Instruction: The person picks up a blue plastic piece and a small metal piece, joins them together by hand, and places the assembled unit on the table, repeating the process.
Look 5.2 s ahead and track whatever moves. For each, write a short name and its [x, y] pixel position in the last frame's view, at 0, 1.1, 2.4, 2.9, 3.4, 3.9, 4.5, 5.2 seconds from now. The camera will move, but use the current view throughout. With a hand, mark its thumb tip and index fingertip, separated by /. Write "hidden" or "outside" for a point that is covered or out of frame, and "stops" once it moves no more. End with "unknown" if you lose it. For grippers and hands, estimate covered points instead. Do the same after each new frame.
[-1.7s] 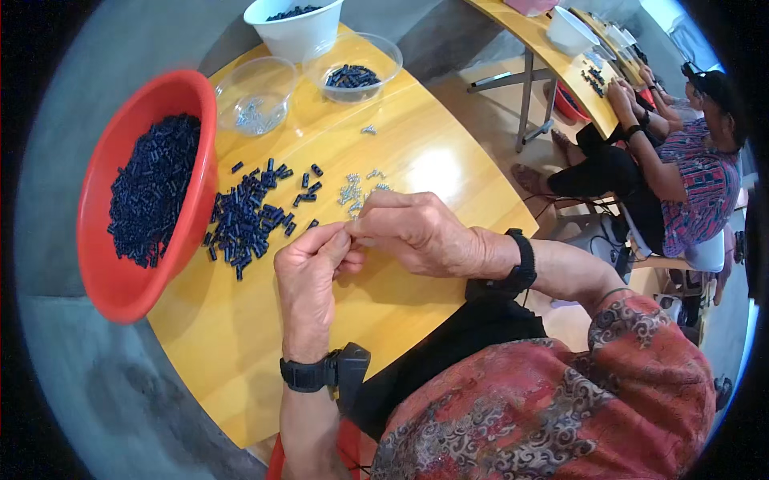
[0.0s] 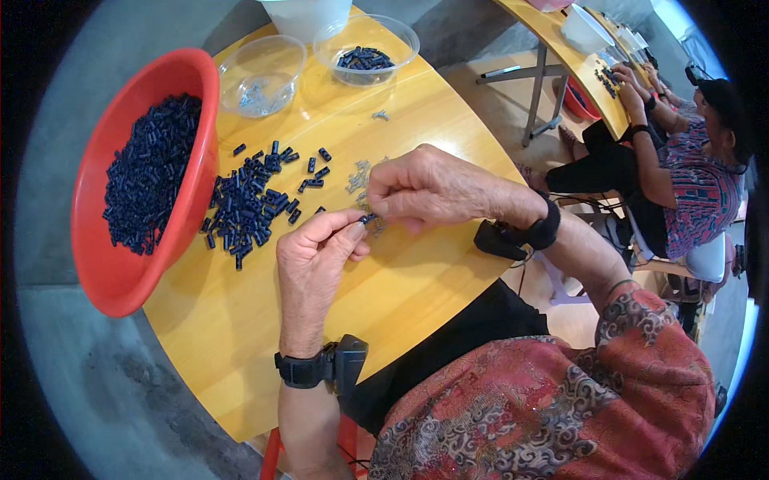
dark blue plastic sleeve: [368, 218] [368, 218] [355, 215] [349, 208] [351, 214] [353, 208] [354, 213] [356, 219]
left hand: [358, 224]/[362, 215] [359, 224]/[363, 217] [352, 219]/[356, 209] [344, 215]/[346, 206] [346, 219]/[351, 210] [347, 218]/[352, 210] [362, 224]/[365, 215] [358, 232]/[358, 222]
right hand: [384, 209]/[389, 212] [382, 211]/[386, 204] [362, 203]/[365, 197] [360, 198]/[355, 190] [359, 201]/[362, 199] [362, 188]/[358, 189] [369, 212]/[363, 205] [410, 219]/[394, 203]

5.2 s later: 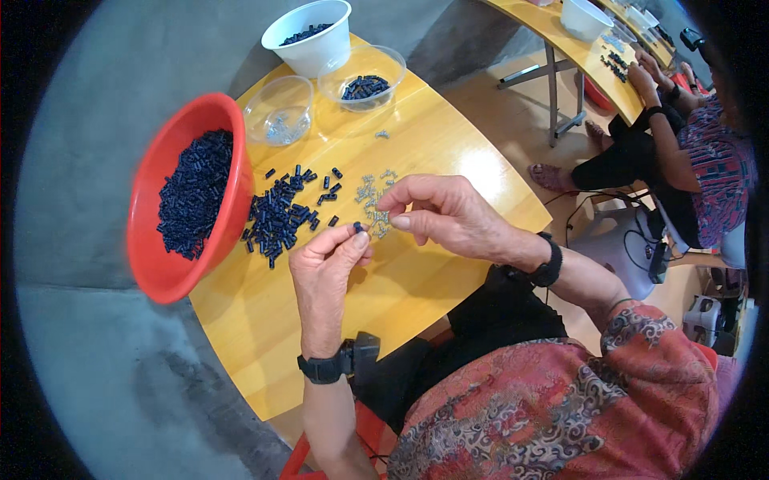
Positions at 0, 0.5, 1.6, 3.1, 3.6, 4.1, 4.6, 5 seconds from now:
dark blue plastic sleeve: [358, 227] [338, 236] hidden hidden hidden hidden hidden [358, 245]
left hand: [359, 237]/[361, 230] [341, 245]/[339, 239] [355, 248]/[347, 240] [350, 268]/[322, 247] [355, 276]/[328, 257] [366, 288]/[334, 270] [349, 251]/[340, 253] [356, 249]/[352, 240]
right hand: [395, 223]/[383, 211] [370, 245]/[359, 239] [353, 234]/[350, 229] [302, 314]/[302, 281] [308, 313]/[292, 284] [310, 321]/[296, 284] [283, 251]/[287, 266] [273, 219]/[280, 256]

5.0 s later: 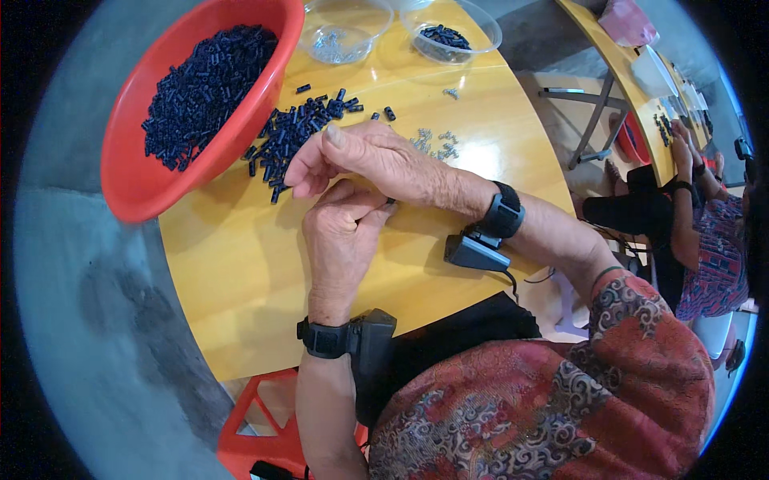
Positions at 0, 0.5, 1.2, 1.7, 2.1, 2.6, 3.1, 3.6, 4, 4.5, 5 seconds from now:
left hand: [387, 205]/[385, 193] [382, 213]/[352, 185] [381, 223]/[345, 190] [387, 211]/[378, 205] [386, 215]/[381, 217] [377, 209]/[385, 213] [386, 209]/[393, 209] [337, 179]/[339, 174] [345, 145]/[342, 134] [351, 145]/[348, 132] [359, 147]/[359, 136]
right hand: [325, 135]/[301, 187] [306, 248]/[310, 223] [309, 258]/[309, 224] [368, 100]/[339, 123] [400, 206]/[383, 192] [399, 229]/[384, 203] [401, 218]/[384, 194] [462, 53]/[457, 29] [470, 36]/[469, 17] [434, 112]/[428, 100] [433, 116]/[425, 105]

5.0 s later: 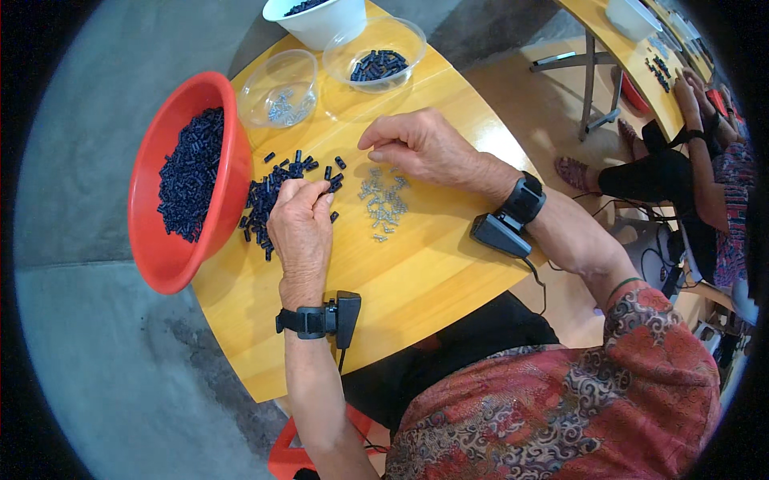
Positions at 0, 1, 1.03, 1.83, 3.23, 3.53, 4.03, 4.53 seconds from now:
dark blue plastic sleeve: [333, 187] [345, 235] [346, 236] [340, 238] [328, 221] [335, 227] stops
left hand: [325, 198]/[322, 188] [339, 241]/[336, 229] [340, 242]/[336, 229] [337, 246]/[330, 231] [329, 226]/[329, 216] [338, 232]/[337, 223] stops
right hand: [377, 153]/[368, 144] [356, 244]/[368, 239] [355, 244]/[367, 241] [348, 239]/[351, 252] [391, 149]/[389, 142] [399, 165]/[393, 159] [397, 157]/[398, 152] [403, 162]/[399, 159]

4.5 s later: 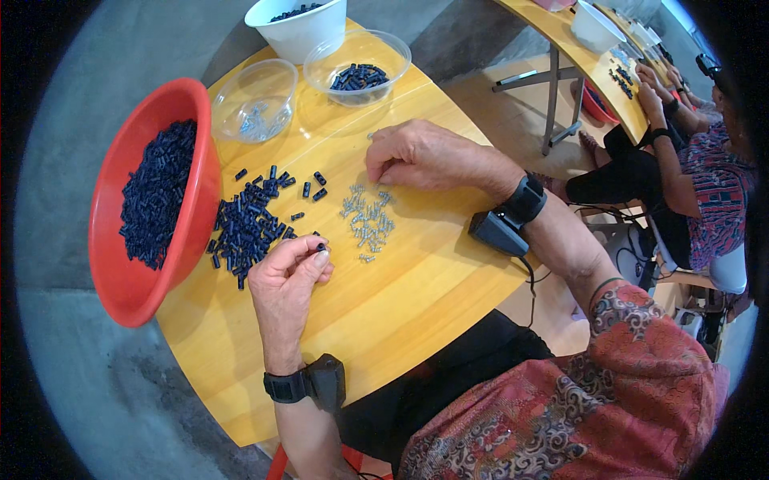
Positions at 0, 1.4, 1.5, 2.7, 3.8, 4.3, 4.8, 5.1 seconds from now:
dark blue plastic sleeve: [321, 247] [323, 246] [323, 246] hidden hidden [330, 267] [335, 260] [347, 272]
left hand: [321, 254]/[320, 243] [324, 254]/[323, 242] [323, 254]/[323, 241] [337, 247]/[335, 230] [327, 253]/[323, 246] [320, 254]/[326, 244] [333, 263]/[330, 246] [317, 256]/[315, 244]
right hand: [386, 178]/[382, 174] [381, 175]/[379, 171] [380, 173]/[378, 169] [343, 232]/[338, 229] [369, 169]/[359, 158] [342, 246]/[338, 232] [333, 237]/[335, 235] [330, 229]/[336, 235]

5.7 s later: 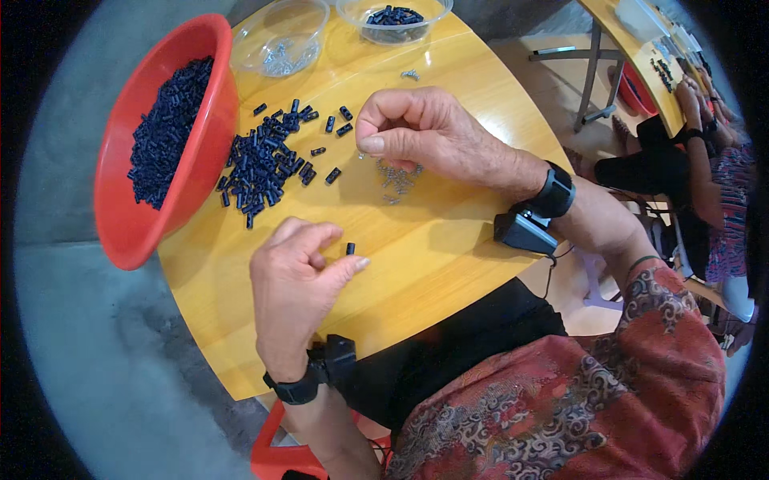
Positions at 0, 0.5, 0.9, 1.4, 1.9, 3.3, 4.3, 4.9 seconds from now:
dark blue plastic sleeve: [351, 248] [357, 216] [355, 195] [362, 205] [359, 195] [344, 186] stops
small silver metal piece: [361, 155] [365, 191] [360, 186] hidden hidden [344, 183] stops
left hand: [353, 264]/[336, 238] [355, 225]/[345, 211] [351, 197]/[349, 187] [355, 202]/[364, 199] [359, 200]/[363, 194] [344, 193]/[346, 182] stops
right hand: [363, 146]/[369, 153] [370, 186]/[378, 180] [369, 183]/[376, 175] [372, 195]/[376, 180] [374, 190]/[368, 182] [336, 157]/[326, 152] [331, 157]/[317, 158] [336, 168]/[328, 169]

